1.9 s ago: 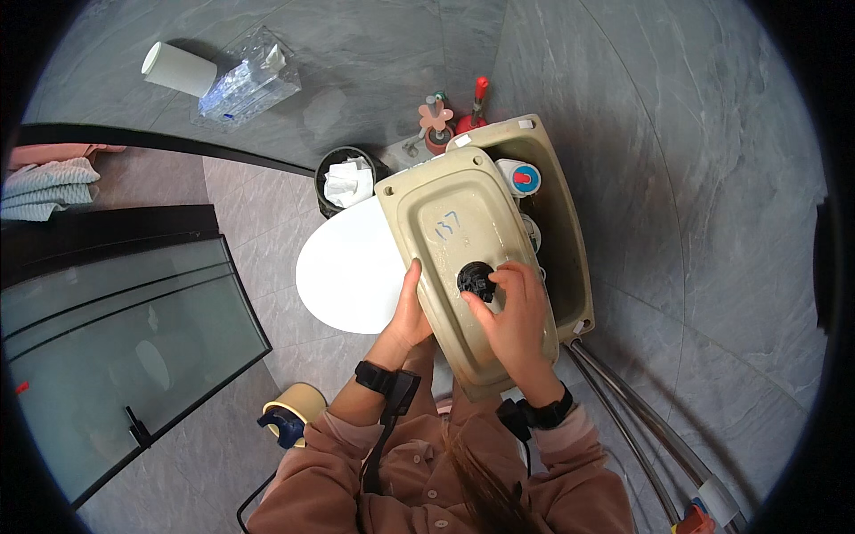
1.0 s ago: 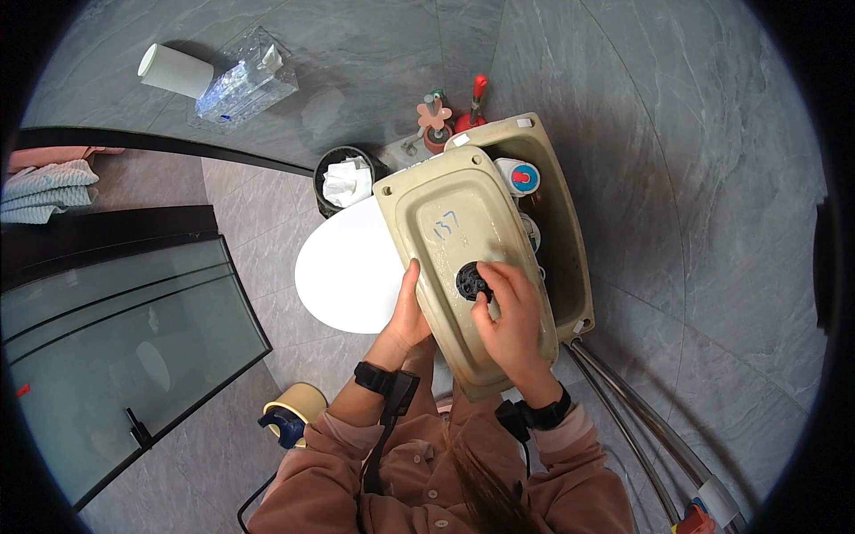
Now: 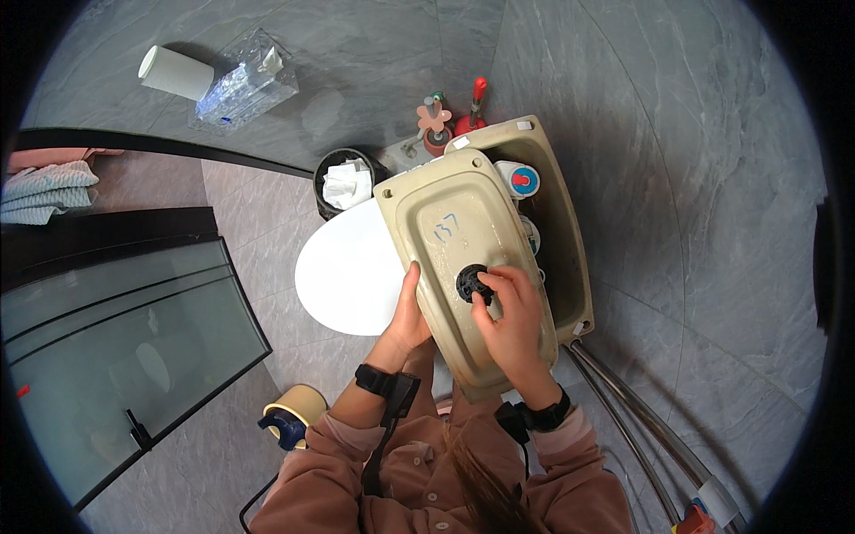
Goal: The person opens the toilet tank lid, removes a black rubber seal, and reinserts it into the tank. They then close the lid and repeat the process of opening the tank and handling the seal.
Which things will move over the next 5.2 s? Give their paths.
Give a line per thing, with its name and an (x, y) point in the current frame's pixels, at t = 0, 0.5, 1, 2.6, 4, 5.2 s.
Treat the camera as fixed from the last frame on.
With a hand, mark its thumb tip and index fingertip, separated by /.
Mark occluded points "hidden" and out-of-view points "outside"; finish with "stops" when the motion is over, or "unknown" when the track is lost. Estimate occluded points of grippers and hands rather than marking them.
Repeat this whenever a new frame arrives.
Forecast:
small black rubber seal: hidden (499, 289) hidden (481, 288) hidden hidden
right hand: (479, 296)/(485, 279) (491, 299)/(500, 289) (483, 298)/(485, 282) stops

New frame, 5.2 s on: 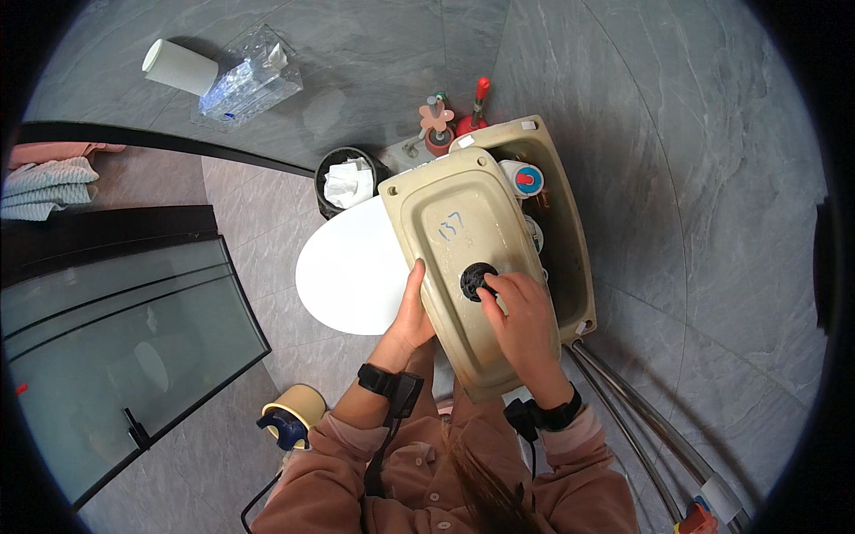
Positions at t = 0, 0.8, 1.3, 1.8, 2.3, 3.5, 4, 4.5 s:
beige ceramic toilet tank lid: hidden (469, 268) (483, 270) (483, 265) stops
right hand: (482, 294)/(490, 280) (482, 295)/(489, 280) (528, 289)/(528, 275) (526, 286)/(523, 273) (525, 281)/(519, 268) stops

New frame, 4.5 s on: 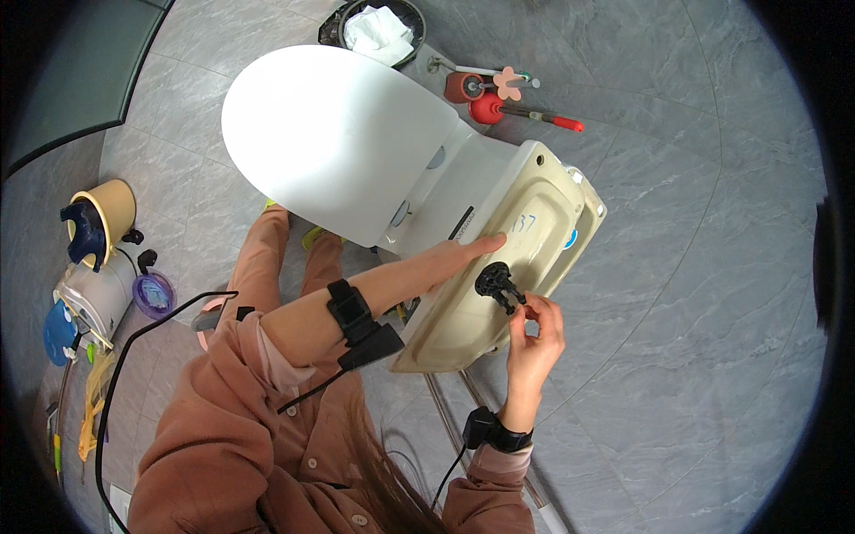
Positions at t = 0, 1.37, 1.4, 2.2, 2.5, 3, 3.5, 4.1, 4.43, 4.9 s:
right hand: (518, 310)/(528, 293) (513, 297)/(522, 294) (513, 297)/(522, 294) (528, 299)/(531, 300) (515, 298)/(527, 299) (514, 300)/(525, 303) (516, 302)/(527, 298) (520, 301)/(526, 311) (516, 298)/(528, 299) (519, 294)/(520, 311)

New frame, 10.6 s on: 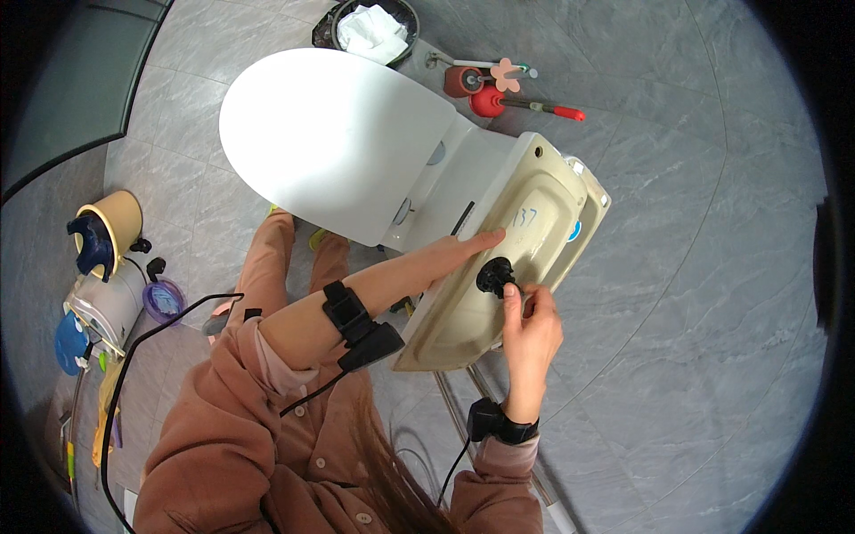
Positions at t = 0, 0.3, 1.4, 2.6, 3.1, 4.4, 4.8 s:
small black rubber seal: (519, 291) (518, 291) (521, 292) (522, 293) (524, 294) (529, 301) (536, 308)

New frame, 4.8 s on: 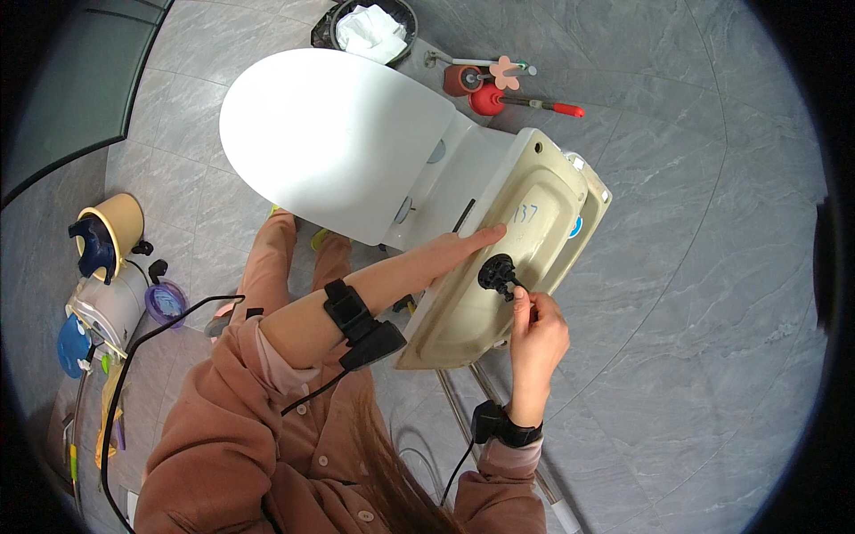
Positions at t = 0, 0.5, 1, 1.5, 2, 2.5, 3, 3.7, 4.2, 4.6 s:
beige ceramic toilet tank lid: (497, 254) (497, 253) (502, 254) (505, 253) (505, 253) (506, 253) (508, 255) (507, 253) (509, 267) (508, 268)
small black rubber seal: (538, 304) (548, 313) (534, 304) (527, 292) (523, 291) (522, 290) (528, 292) (517, 292) (513, 290) (508, 291)
left hand: (499, 234)/(489, 261) (498, 238)/(494, 258) (484, 268)/(480, 211) (494, 287)/(511, 266) (495, 285)/(508, 271) (489, 280)/(505, 269) (489, 279)/(507, 270) (493, 286)/(503, 268) (491, 279)/(508, 253) (486, 282)/(508, 252)
right hand: (521, 298)/(532, 293) (536, 311)/(542, 293) (528, 306)/(537, 294) (523, 299)/(529, 280) (521, 299)/(526, 290) (515, 297)/(527, 295) (525, 301)/(536, 287) (510, 295)/(523, 294) (505, 296)/(519, 287) (502, 295)/(516, 288)

